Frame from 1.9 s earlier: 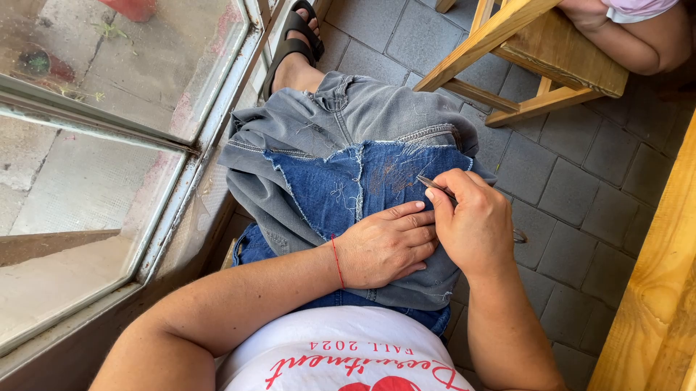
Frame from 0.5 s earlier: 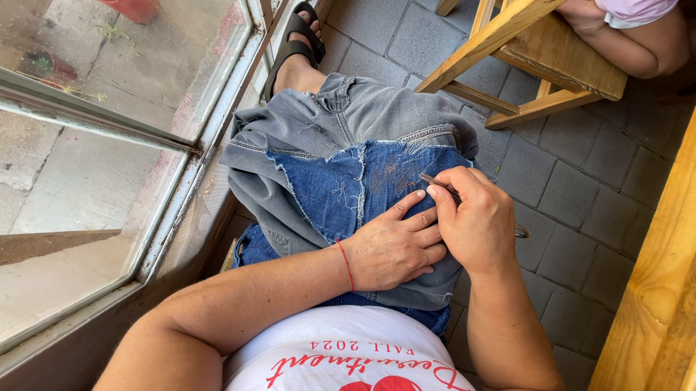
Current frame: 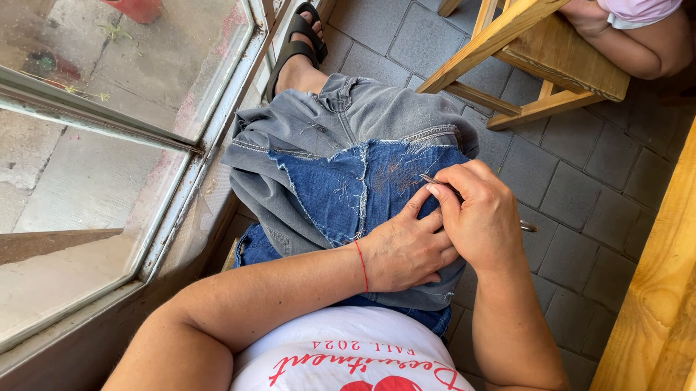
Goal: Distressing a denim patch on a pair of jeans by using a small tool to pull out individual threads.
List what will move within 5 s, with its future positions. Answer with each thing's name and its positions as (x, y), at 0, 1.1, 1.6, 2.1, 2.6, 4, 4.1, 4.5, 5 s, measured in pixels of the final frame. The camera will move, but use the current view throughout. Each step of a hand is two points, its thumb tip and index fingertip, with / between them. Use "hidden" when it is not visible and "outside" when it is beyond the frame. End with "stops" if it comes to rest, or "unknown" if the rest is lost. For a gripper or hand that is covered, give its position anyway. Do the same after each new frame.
right hand: (435, 183)/(436, 184) (441, 192)/(446, 194) (437, 186)/(443, 189) (438, 187)/(443, 189) (439, 187)/(443, 190) (442, 185)/(446, 189) (442, 186)/(446, 190) (441, 185)/(444, 188) (445, 182)/(449, 184)

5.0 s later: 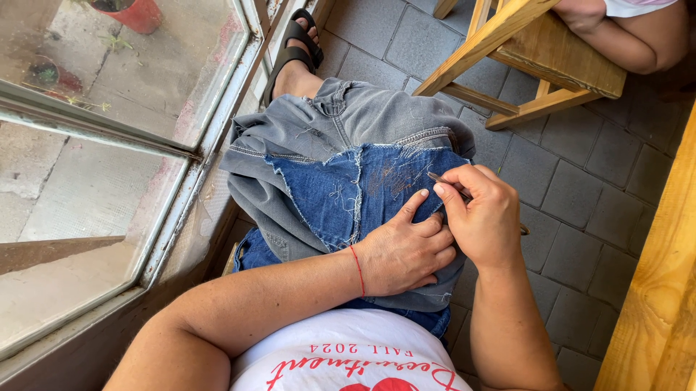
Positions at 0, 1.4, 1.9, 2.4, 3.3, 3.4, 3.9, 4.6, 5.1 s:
metal thread snips: (454, 188) (441, 195) (442, 193) (441, 194) (450, 186) (444, 191) stops
right hand: (439, 183)/(443, 184) (430, 192)/(432, 195) (431, 191)/(433, 194) (428, 191)/(430, 193) (435, 184)/(437, 183) (432, 189)/(434, 189) (431, 189)/(433, 191) (423, 184)/(425, 187) (432, 186)/(435, 188)

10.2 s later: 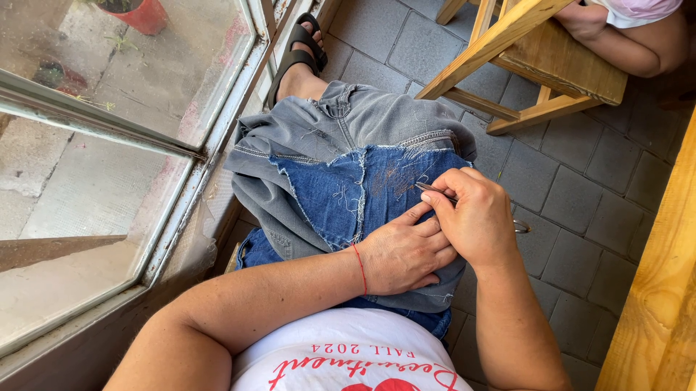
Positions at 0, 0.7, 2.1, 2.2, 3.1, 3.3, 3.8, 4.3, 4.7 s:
left hand: (434, 276)/(453, 245) (434, 277)/(451, 246) (420, 187)/(408, 187) (416, 189)/(406, 185) (415, 184)/(416, 177) (412, 184)/(406, 184) (418, 190)/(413, 188) (409, 185)/(401, 186) (400, 174)/(400, 174)
right hand: (426, 193)/(435, 194) (428, 195)/(436, 197) (411, 202)/(440, 167) stops

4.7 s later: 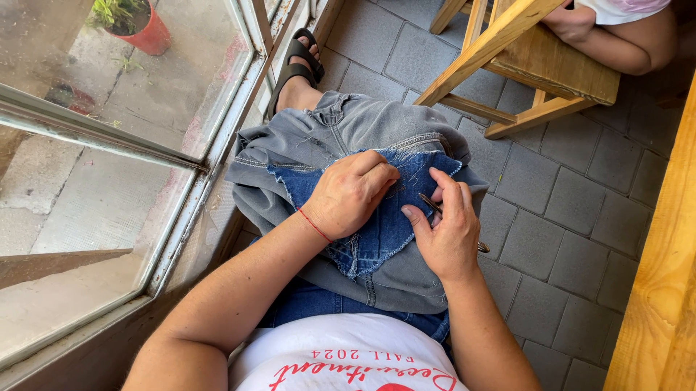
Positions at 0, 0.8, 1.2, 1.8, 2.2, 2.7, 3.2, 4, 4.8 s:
metal thread snips: (435, 207) (436, 208) (438, 210) (445, 215) (432, 223) (411, 225) (441, 202) stops
left hand: (393, 176)/(393, 176) (397, 192)/(394, 193) (404, 242)/(433, 192) (395, 153)/(399, 112) (428, 222)/(433, 220) (379, 201)/(376, 203) (339, 125)/(340, 134) (415, 174)/(418, 165) (409, 174)/(416, 157)
right hand: (405, 206)/(433, 171) (405, 205)/(433, 171) (418, 207)/(435, 170) (421, 209)/(453, 175) (433, 229)/(444, 161) (427, 208)/(434, 174) (445, 215)/(430, 214) (411, 214)/(443, 176) (411, 213)/(441, 174)

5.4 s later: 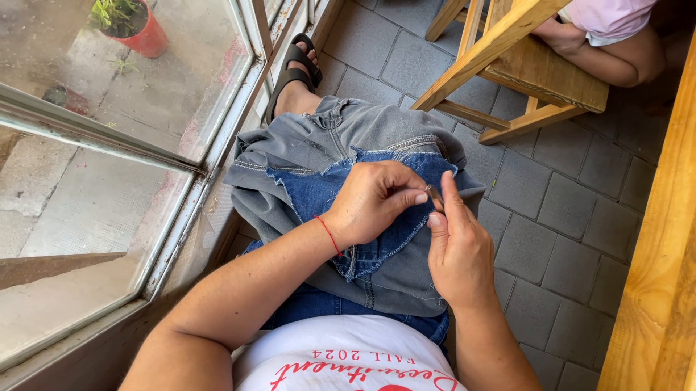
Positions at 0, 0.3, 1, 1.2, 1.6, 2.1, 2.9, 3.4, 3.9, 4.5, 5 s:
metal thread snips: (437, 203) (437, 212) (437, 194) (442, 196) (442, 196) (442, 193) (470, 175) (448, 184) (441, 193) stops
left hand: (431, 193)/(431, 189) (372, 135)/(378, 145) (401, 243)/(416, 186) (361, 197)/(331, 135) (368, 236)/(357, 160) (386, 198)/(357, 130) (424, 278)/(439, 228) (440, 262)/(447, 217) (440, 272)/(447, 231) stops
right hand: (438, 211)/(445, 171) (434, 219)/(431, 192) (424, 189)/(439, 168) (428, 193)/(445, 172) (427, 193)/(444, 172) (435, 190)/(445, 170) (477, 177)/(472, 148) (436, 181)/(437, 179) (428, 190)/(429, 190) stops

